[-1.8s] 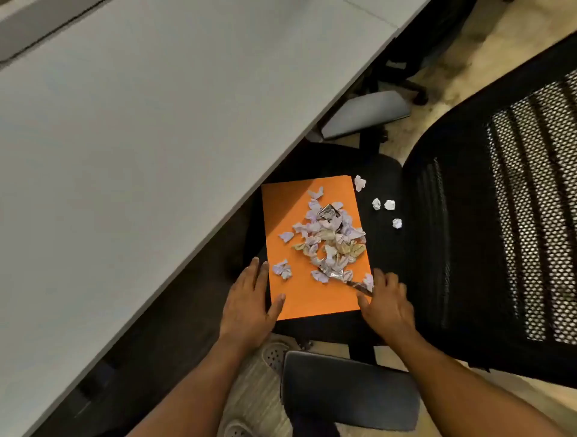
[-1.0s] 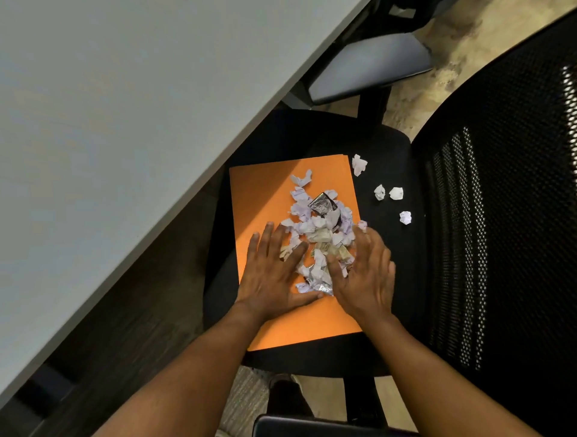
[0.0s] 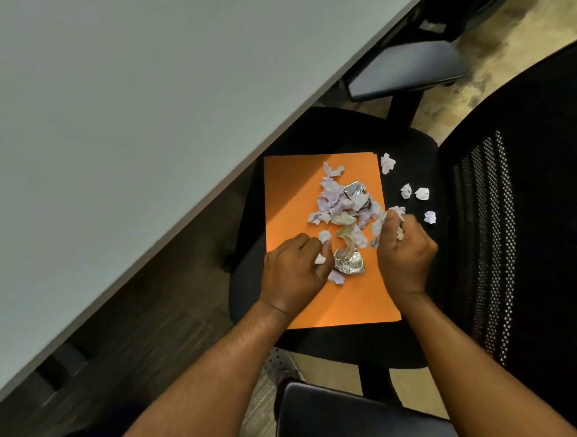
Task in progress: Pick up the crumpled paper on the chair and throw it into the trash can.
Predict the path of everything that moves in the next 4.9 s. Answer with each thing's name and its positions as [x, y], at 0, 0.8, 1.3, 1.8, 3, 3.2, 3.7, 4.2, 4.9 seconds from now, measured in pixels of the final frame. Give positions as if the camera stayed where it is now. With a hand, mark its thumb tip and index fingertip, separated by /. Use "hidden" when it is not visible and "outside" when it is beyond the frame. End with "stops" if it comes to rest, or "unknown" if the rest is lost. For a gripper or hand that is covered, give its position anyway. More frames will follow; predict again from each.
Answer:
small wad of white paper scraps: [323, 246] outside outside hidden hidden hidden hidden hidden hidden
bunch of white and yellow crumpled paper: [389, 225] [95, 435] outside outside stops
bunch of white and lilac crumpled paper: [355, 202] [355, 202] [355, 202] [355, 202] [355, 202] [355, 202] [355, 202] [349, 208] [378, 186]
left hand: [323, 237]/[313, 258] outside outside outside [169, 366]/[156, 314] [269, 322]/[238, 265] [363, 286]/[356, 236] [345, 252]/[328, 256] [322, 237]/[312, 251]
right hand: [395, 212]/[392, 234] outside outside outside [176, 347]/[196, 294] [276, 285]/[290, 242] [356, 207]/[369, 179] [335, 213]/[347, 206] [378, 186]/[382, 198]

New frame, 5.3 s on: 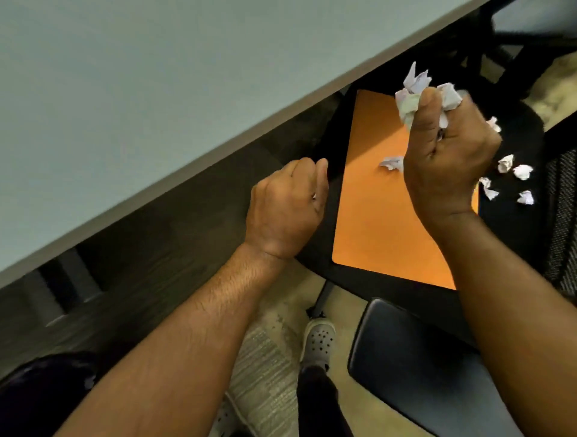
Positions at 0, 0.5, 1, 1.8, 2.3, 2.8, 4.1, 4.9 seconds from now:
crumpled foil and paper scraps: [315, 196] [4, 430] outside hidden hidden hidden hidden hidden
bunch of white and lilac crumpled paper: [426, 99] outside outside outside hidden hidden hidden hidden
handful of pale paper scraps: [392, 164] [392, 164] [392, 164] [392, 164] [392, 164] [392, 164] [430, 158] [431, 173]
handful of small white paper balls: [517, 177] [517, 177] [517, 177] [517, 177] [517, 177] [517, 177] [501, 168] [491, 176]
left hand: [317, 162]/[306, 189] outside/[27, 409] outside outside outside [119, 339]/[123, 286] [461, 195]/[452, 139] [435, 171]/[419, 175]
right hand: [437, 90]/[420, 116] outside/[29, 370] outside outside outside/[33, 394] [113, 320]/[150, 268] [502, 149]/[507, 151] [497, 153]/[484, 178]

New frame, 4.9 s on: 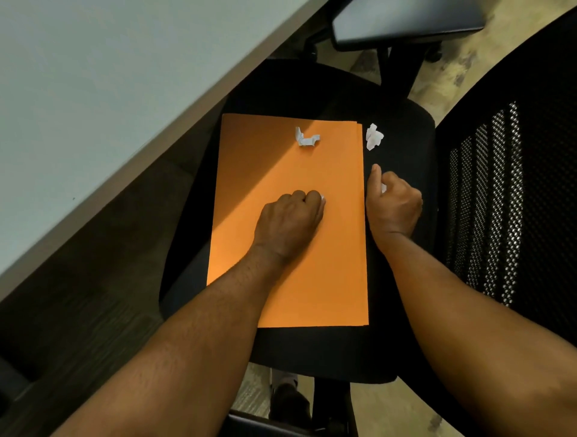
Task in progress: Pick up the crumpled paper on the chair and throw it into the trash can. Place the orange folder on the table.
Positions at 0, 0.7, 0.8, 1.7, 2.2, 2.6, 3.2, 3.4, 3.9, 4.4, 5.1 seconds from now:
handful of pale paper scraps: [322, 199] [245, 221] [236, 238] [244, 244] [203, 266] outside outside outside outside hidden hidden
handful of small white paper balls: [383, 187] hidden hidden hidden [266, 177] [49, 359] outside outside outside hidden hidden
V-shaped paper scrap: [307, 138] [307, 138] [307, 138] [307, 138] [273, 172] hidden hidden hidden hidden hidden hidden
left hand: [320, 202]/[306, 208] [248, 219]/[237, 226] [240, 235]/[231, 239] [243, 238]/[235, 242] [202, 263]/[195, 271] outside outside outside outside outside outside
right hand: [379, 166]/[376, 192] [401, 192]/[407, 207] [399, 185]/[400, 206] [323, 102]/[335, 103] [256, 164]/[275, 175] [51, 352]/[89, 350] outside outside outside outside outside

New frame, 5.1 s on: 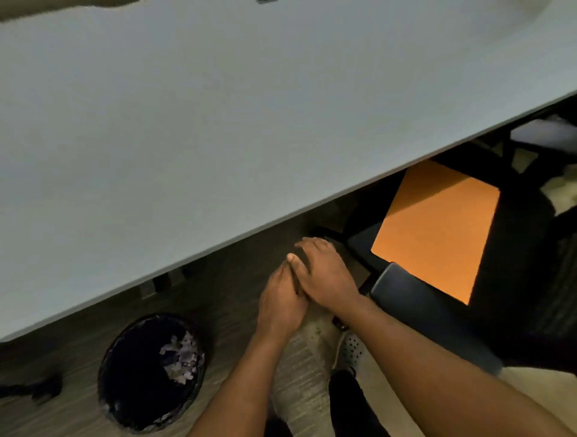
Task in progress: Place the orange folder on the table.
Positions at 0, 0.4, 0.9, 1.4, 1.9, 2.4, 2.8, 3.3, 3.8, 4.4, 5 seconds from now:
orange folder: [439, 227] [439, 227] [436, 226] [481, 213] outside [438, 25] outside outside [218, 19] [219, 27] [213, 14]
left hand: [305, 278]/[303, 264] [385, 234]/[374, 224] [386, 240]/[376, 221] [423, 232]/[405, 223] outside [342, 107]/[372, 64] [207, 70]/[213, 28] [190, 38]/[184, 13] [179, 44]/[173, 37] [221, 87]/[186, 67] [213, 71]/[179, 51]
right hand: [290, 254]/[296, 243] [431, 226]/[429, 225] [459, 277]/[471, 281] [530, 246]/[529, 244] outside [368, 144]/[382, 117] [422, 37]/outside [345, 8]/outside [291, 37]/[286, 26] [275, 65]/[278, 48] [269, 50]/[271, 33]

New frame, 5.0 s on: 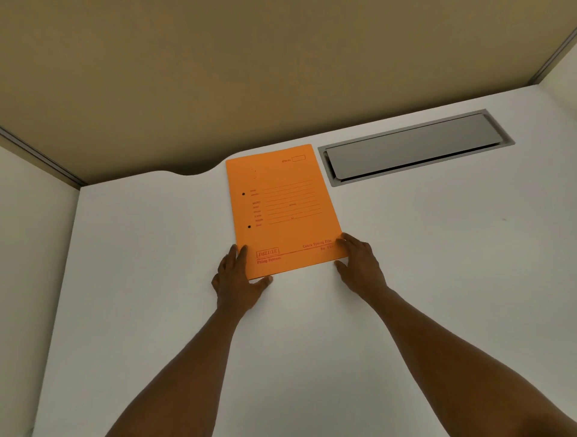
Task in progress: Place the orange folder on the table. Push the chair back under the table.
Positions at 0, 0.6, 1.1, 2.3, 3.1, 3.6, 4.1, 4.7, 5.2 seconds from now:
left hand: [271, 277]/[241, 247] [257, 358]/[227, 321] outside unknown
right hand: [336, 262]/[341, 237] [329, 344]/[335, 309] outside unknown

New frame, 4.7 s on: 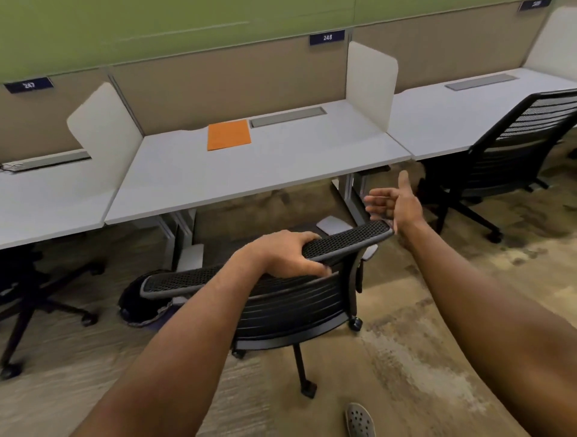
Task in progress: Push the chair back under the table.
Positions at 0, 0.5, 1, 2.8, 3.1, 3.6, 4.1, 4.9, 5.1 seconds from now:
black mesh-back office chair: [288, 297] [307, 265] hidden hidden [313, 267] [285, 293] [277, 292] [263, 226] [259, 206]
left hand: [332, 267]/[320, 238] [394, 237]/[392, 205] unknown
right hand: [401, 172]/[370, 197] [369, 223]/[372, 227] unknown

